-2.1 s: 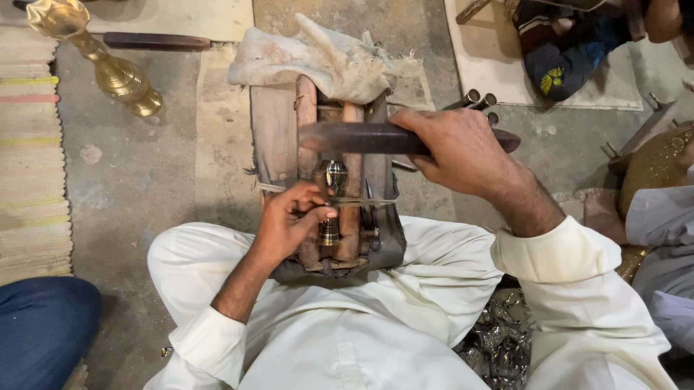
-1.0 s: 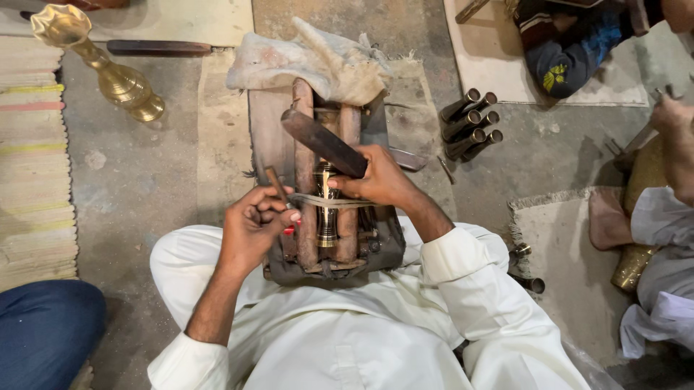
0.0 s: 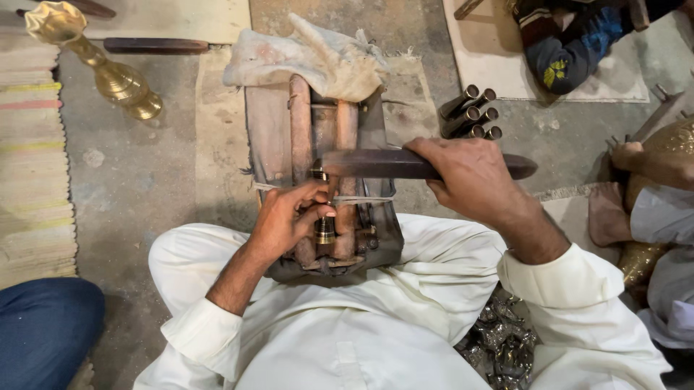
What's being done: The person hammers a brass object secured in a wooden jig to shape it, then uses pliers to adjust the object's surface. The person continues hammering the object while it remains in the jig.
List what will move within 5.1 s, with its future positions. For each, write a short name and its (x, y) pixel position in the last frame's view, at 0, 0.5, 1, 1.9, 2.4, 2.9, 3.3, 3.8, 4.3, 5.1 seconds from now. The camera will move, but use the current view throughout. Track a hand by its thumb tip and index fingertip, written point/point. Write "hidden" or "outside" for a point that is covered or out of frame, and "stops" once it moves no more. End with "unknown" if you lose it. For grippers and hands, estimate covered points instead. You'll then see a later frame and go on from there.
dark wooden mallet stick: (428, 165) (418, 128) (416, 143) (332, 163) (348, 151) (409, 151) (414, 141) (420, 140) (372, 141) (370, 153)
small engraving chisel: (331, 191) (317, 188) (314, 192) (265, 187) (290, 185) (329, 185) (329, 191) (324, 188) (288, 184) (331, 182)
left hand: (331, 210)/(327, 186) (321, 207)/(320, 186) (317, 210)/(315, 196) (285, 209)/(279, 190) (303, 209)/(299, 187) (330, 208)/(328, 185) (327, 207)/(325, 184) (327, 207)/(326, 182) (305, 206)/(299, 187) (333, 207)/(328, 183)
right hand: (427, 173)/(412, 143) (424, 155)/(424, 122) (406, 152)/(381, 128) (314, 184)/(339, 160) (335, 180)/(338, 166) (406, 177)/(408, 143) (426, 170)/(409, 134) (423, 157)/(409, 124) (370, 167)/(379, 145) (365, 180)/(360, 164)

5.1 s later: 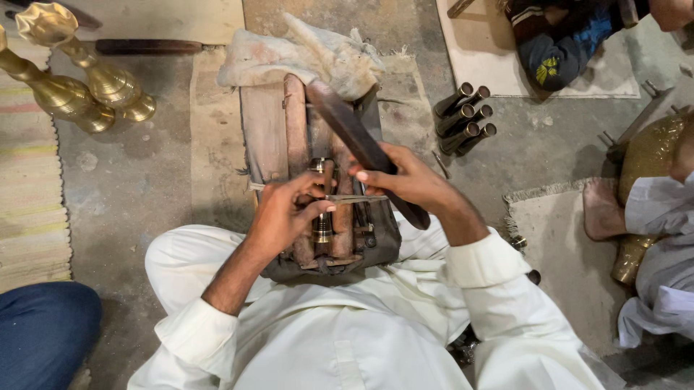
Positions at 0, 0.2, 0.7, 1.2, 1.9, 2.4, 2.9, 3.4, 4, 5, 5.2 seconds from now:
dark wooden mallet stick: (367, 152) (402, 148) (422, 162) (420, 149) (407, 132) (405, 129) (369, 97) (341, 153) (401, 153) (422, 156) (412, 142)
small engraving chisel: (327, 181) (335, 184) (331, 188) (313, 188) (307, 187) (308, 187) (282, 187) (250, 202) (333, 185) stops
left hand: (330, 206)/(324, 182) (334, 206)/(328, 184) (329, 209)/(325, 185) (319, 207)/(317, 187) (316, 206)/(315, 191) (316, 207)/(315, 189) (304, 204)/(296, 197) (274, 221)/(265, 203) (332, 208)/(326, 181) stops
right hand: (361, 178)/(356, 162) (393, 176)/(398, 149) (425, 178)/(409, 144) (427, 167)/(417, 134) (398, 140)/(377, 124) (400, 133)/(380, 120) (365, 132)/(374, 109) (326, 184)/(325, 166) (393, 177)/(400, 152) (421, 163)/(413, 139) (422, 166)/(411, 141)

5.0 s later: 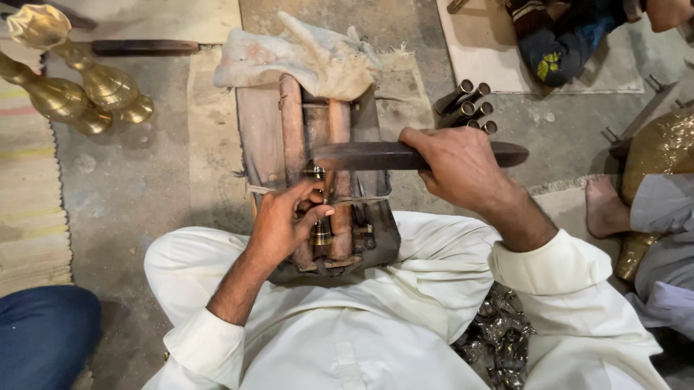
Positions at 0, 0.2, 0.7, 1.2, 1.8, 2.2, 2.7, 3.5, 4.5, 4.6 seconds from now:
dark wooden mallet stick: (421, 156) (410, 142) (434, 231) (390, 291) (390, 291) (391, 292) (438, 225) (442, 149) (451, 146) (459, 147)
small engraving chisel: (327, 188) (327, 189) (215, 197) (238, 174) (198, 171) (254, 174) (315, 155) (342, 164) (334, 163) (338, 169)
left hand: (330, 210)/(321, 186) (330, 211)/(322, 185) (229, 201)/(232, 193) (242, 144)/(252, 146) (210, 183)/(206, 163) (269, 187)/(260, 167) (327, 171)/(314, 141) (340, 181)/(337, 155) (330, 180)/(331, 156) (328, 185)/(336, 159)
right hand: (420, 163)/(412, 139) (421, 166)/(410, 141) (415, 235)/(423, 224) (350, 224)/(348, 196) (394, 195)/(400, 172) (377, 271)/(389, 245) (431, 222)/(417, 218) (445, 163)/(437, 126) (448, 159)/(459, 130) (448, 162)/(457, 133)

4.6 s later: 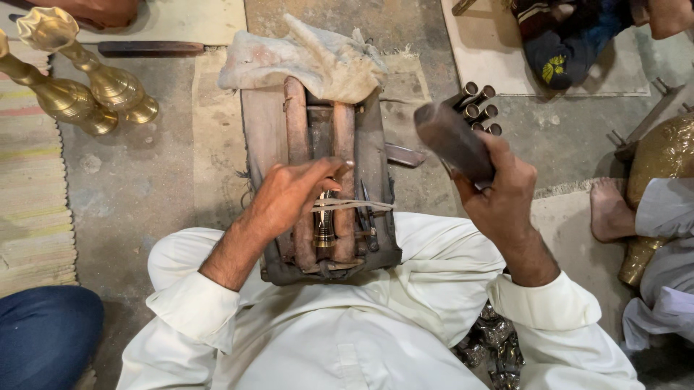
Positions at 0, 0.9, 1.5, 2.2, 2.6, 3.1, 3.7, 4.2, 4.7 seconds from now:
dark wooden mallet stick: (464, 152) (405, 300) stops
small engraving chisel: (342, 171) (327, 280) (319, 289) (314, 298) (312, 301) (318, 302) (322, 293) (307, 295) (263, 244)
small black and brass vase: (324, 208) (324, 208) (396, 168) (488, 222) (493, 221) (501, 219) stops
small black and brass vase: (480, 139) (480, 139) (480, 139) (480, 139) (480, 139) (469, 147) (386, 161) (323, 203) (322, 203)
grey cord strap: (327, 205) (343, 266) (339, 264) (332, 270) (331, 272) (333, 271) (338, 265) (330, 262) (321, 227)
left hand: (331, 187)/(339, 161) (343, 279)/(331, 268) (337, 270)/(318, 271) (331, 273)/(311, 280) (328, 275)/(311, 280) (334, 276)/(319, 277) (340, 273)/(320, 275) (329, 272)/(317, 267) (290, 236)/(278, 213)
right hand: (452, 165)/(461, 136) (388, 219)/(386, 202) (391, 159)/(418, 122) (481, 215)/(491, 211) (463, 155)/(482, 126) (461, 150)/(468, 148) (391, 198)/(396, 185) (338, 259)/(337, 245) (360, 209)/(374, 200)

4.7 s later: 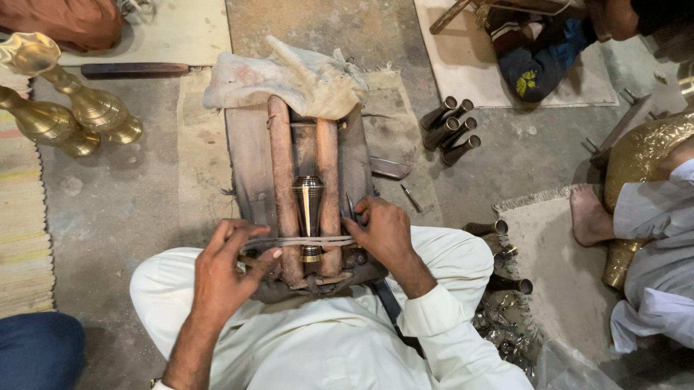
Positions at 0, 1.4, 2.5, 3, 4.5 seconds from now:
metal plier-like dividers: (351, 217) (365, 222) (341, 227) stops
left hand: (278, 252)/(264, 229) (316, 233)/(299, 171) (316, 223)/(307, 183) (315, 228)/(315, 206) (315, 212)/(306, 172)
right hand: (348, 222)/(361, 213) (362, 214)/(346, 198) (350, 237)/(328, 226) (337, 233)/(344, 227) (337, 229)/(337, 204)

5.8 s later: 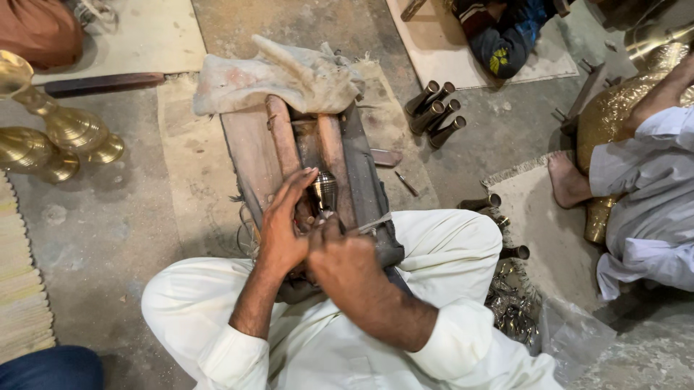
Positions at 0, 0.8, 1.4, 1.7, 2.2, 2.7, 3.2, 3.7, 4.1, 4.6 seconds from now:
metal plier-like dividers: (326, 223) (342, 215) (353, 208) (351, 202) hidden hidden hidden (373, 202) (367, 212) (357, 212)
left hand: (323, 220)/(314, 170) (322, 210)/(314, 168) (326, 207)/(310, 173) (325, 209)/(307, 175) (299, 230)/(307, 171) (311, 229)/(310, 169) (320, 228)/(311, 169) (331, 218)/(306, 166) (328, 217)/(306, 166) (324, 219)/(304, 166)
right hand: (326, 252)/(327, 231) (358, 222)/(355, 216) (360, 218)/(344, 205) (362, 211)/(344, 202) (348, 225)/(349, 208) (335, 227)/(336, 221) (342, 207)/(342, 203) (363, 210)/(366, 196) (361, 220)/(363, 201) (354, 222)/(355, 203)

